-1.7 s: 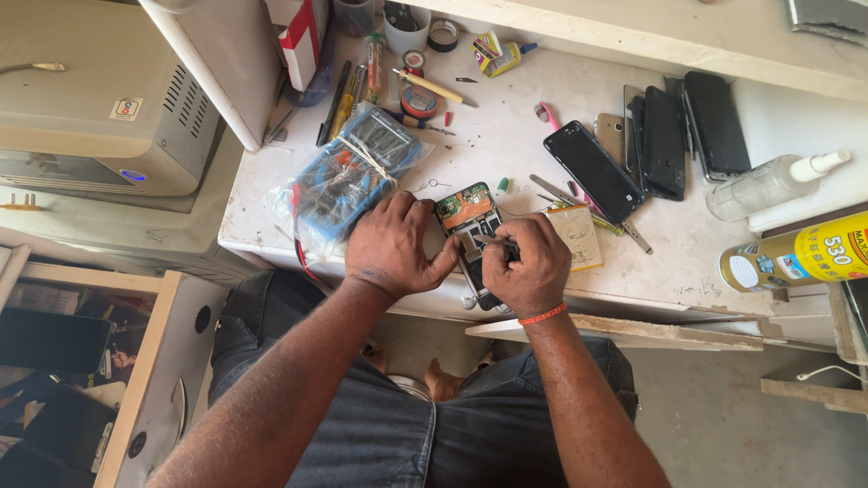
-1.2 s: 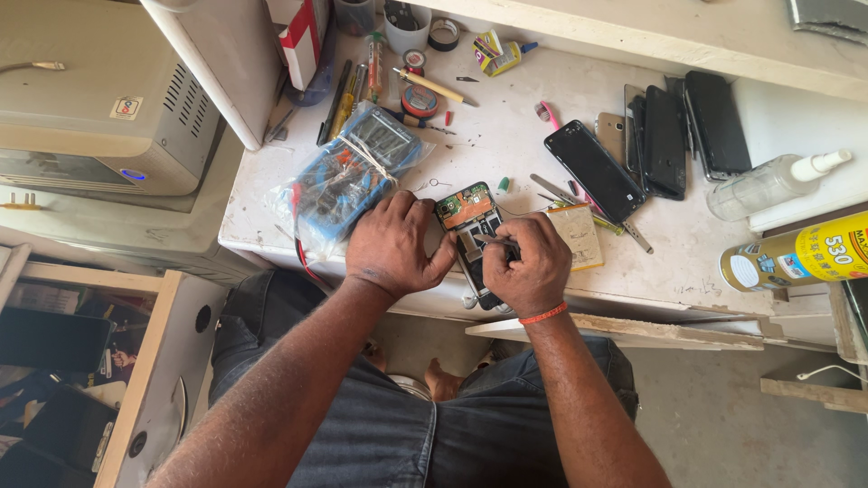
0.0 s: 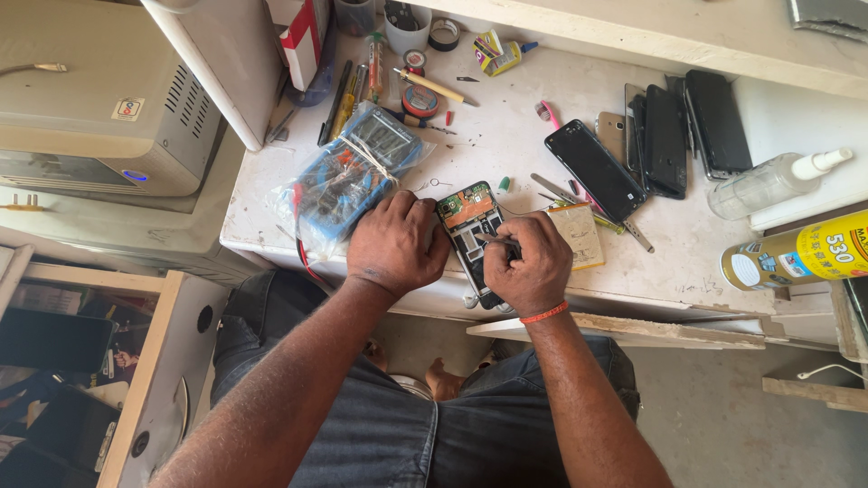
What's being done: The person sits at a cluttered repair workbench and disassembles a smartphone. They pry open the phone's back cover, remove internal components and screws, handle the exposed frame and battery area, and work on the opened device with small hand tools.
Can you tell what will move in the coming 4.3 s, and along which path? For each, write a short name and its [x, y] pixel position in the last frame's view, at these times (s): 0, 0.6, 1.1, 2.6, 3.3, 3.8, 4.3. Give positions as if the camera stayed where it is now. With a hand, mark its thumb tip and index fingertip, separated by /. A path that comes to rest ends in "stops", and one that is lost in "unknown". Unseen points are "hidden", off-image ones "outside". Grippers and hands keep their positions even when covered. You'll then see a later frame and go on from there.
thin metal pry tool: [494, 239] [492, 239] [492, 239] [491, 221] [499, 205] [508, 370] [489, 361]
left hand: [438, 230]/[428, 214] [433, 230]/[426, 216] [441, 226]/[425, 218] [434, 224]/[438, 191] stops
right hand: [509, 236]/[505, 229] [506, 235]/[502, 230] [504, 237]/[502, 230] [495, 223]/[495, 216] [498, 214]/[497, 201] [517, 295]/[506, 309] [481, 297]/[481, 300]

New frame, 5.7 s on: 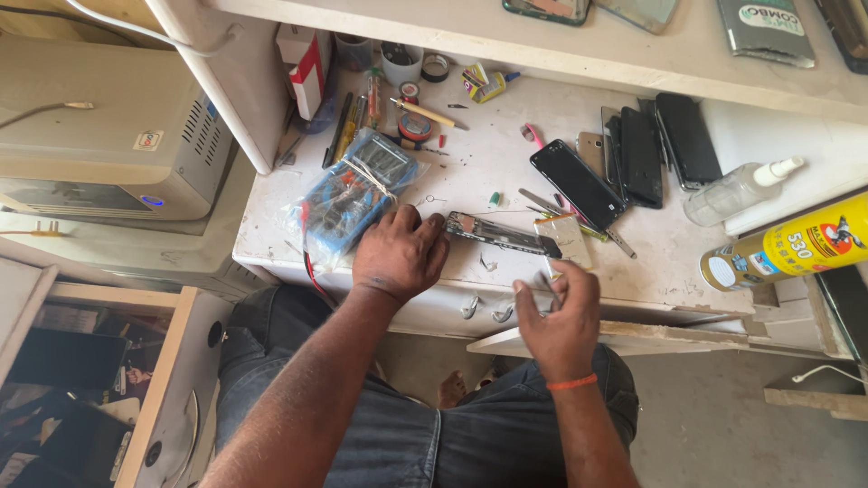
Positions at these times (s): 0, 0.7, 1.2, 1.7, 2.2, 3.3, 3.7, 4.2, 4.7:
opened smartphone frame: [502, 236] [495, 249] [487, 241] [477, 235] [479, 234] [476, 237] [477, 235] [477, 241] [471, 247]
thin metal pry tool: [553, 286] [552, 275] [543, 243] [538, 238] [536, 232] [531, 240] [531, 238] [531, 230] [523, 238]
left hand: [445, 242]/[440, 220] [449, 239]/[430, 194] [439, 228]/[426, 210] [413, 203]/[421, 216] [430, 193]/[429, 213] [461, 226]/[450, 219] [461, 223]/[449, 219] [461, 228]/[454, 223] [464, 231]/[464, 221]
right hand: [519, 285]/[554, 261] [531, 266]/[535, 250] [525, 243]/[527, 262] [517, 231]/[518, 250] [516, 231]/[515, 249] [490, 242]/[516, 240] [490, 239]/[520, 235] [491, 233]/[502, 244] [476, 247]/[497, 238]

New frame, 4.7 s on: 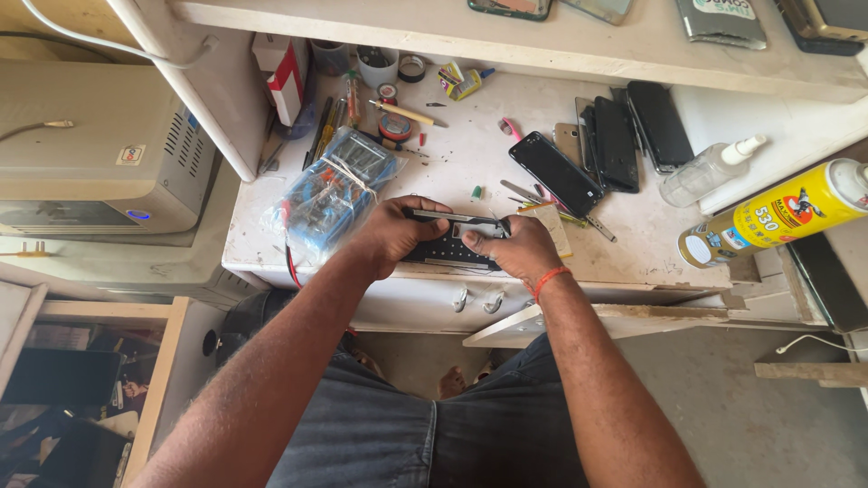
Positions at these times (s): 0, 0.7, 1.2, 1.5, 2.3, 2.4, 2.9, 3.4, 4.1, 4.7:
opened smartphone frame: [457, 240] [454, 235] [454, 236] [455, 242] [455, 243] [455, 243] [470, 203] [451, 247] [456, 229] [458, 229]
thin metal pry tool: [506, 228] [503, 225] [499, 225] [504, 220] [489, 219] [488, 218] [518, 206] hidden hidden hidden
left hand: [448, 224]/[448, 215] [449, 223]/[441, 219] [449, 223]/[441, 220] [451, 228]/[448, 215] [448, 227]/[441, 219] [447, 227]/[440, 219] [440, 170]/[442, 160] [410, 229]/[419, 206] [396, 239]/[408, 212] [400, 241]/[412, 210]
right hand: [462, 240]/[481, 230] [463, 236]/[498, 238] [464, 234]/[500, 237] [467, 226]/[485, 230] [459, 230]/[494, 230] [463, 229]/[494, 229] [498, 208]/[508, 201] [450, 311]/[470, 249] [489, 261]/[507, 225] [486, 206]/[501, 209]

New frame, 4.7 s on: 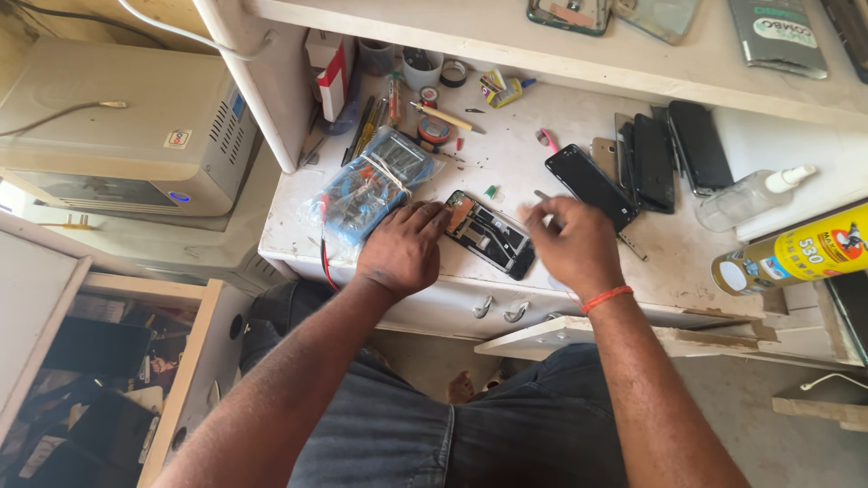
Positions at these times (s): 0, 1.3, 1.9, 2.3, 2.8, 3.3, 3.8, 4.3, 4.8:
opened smartphone frame: [490, 235] [491, 235] [485, 237] [497, 226] [510, 219] [494, 231] stops
thin metal pry tool: hidden [584, 193] [558, 225] stops
left hand: [431, 242]/[446, 212] [433, 243]/[443, 220] [435, 246]/[444, 209] [451, 246]/[440, 194] [455, 244]/[425, 182] [485, 218]/[473, 189] [478, 214]/[479, 209] [481, 215]/[471, 209] [482, 219]/[476, 216]
right hand: [521, 214]/[535, 219] [577, 217]/[592, 184] [492, 290]/[509, 247] [541, 240]/[537, 229] [562, 208]/[552, 217] [542, 214]/[534, 226] [519, 213]/[518, 198] [510, 210]/[523, 219] [514, 210]/[520, 221]

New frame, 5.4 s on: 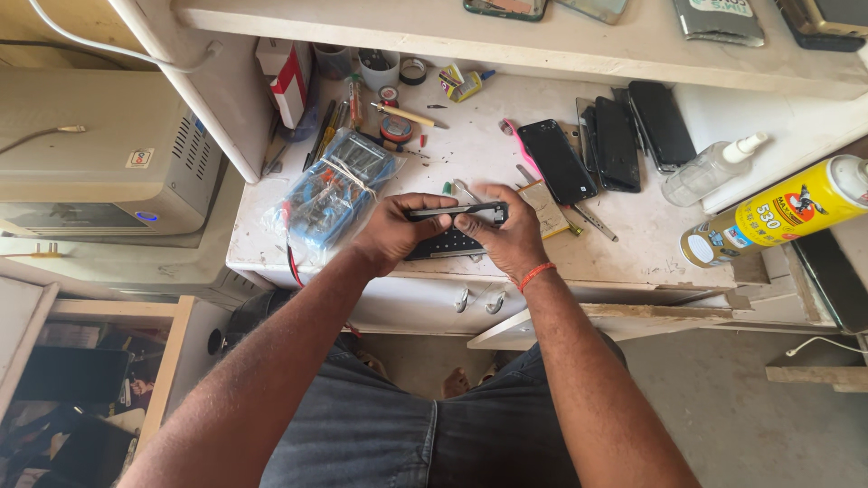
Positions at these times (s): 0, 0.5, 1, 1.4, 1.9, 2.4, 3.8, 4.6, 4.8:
opened smartphone frame: [456, 229] [455, 229] [456, 230] [468, 212] [451, 201] [450, 202] [471, 230] [441, 231] [442, 223]
left hand: [448, 222]/[454, 209] [450, 222]/[449, 214] [450, 224]/[445, 216] [449, 232]/[444, 212] [443, 217]/[446, 205] [446, 216]/[437, 209] [402, 248]/[410, 217] [418, 262]/[411, 213] [428, 268]/[415, 216]
right hand: [455, 220]/[473, 193] [453, 220]/[485, 218] [456, 221]/[484, 220] [484, 205]/[498, 198] [457, 224]/[473, 199] [457, 217]/[477, 201] [519, 260]/[507, 229] [474, 272]/[462, 235] [462, 277]/[465, 226]

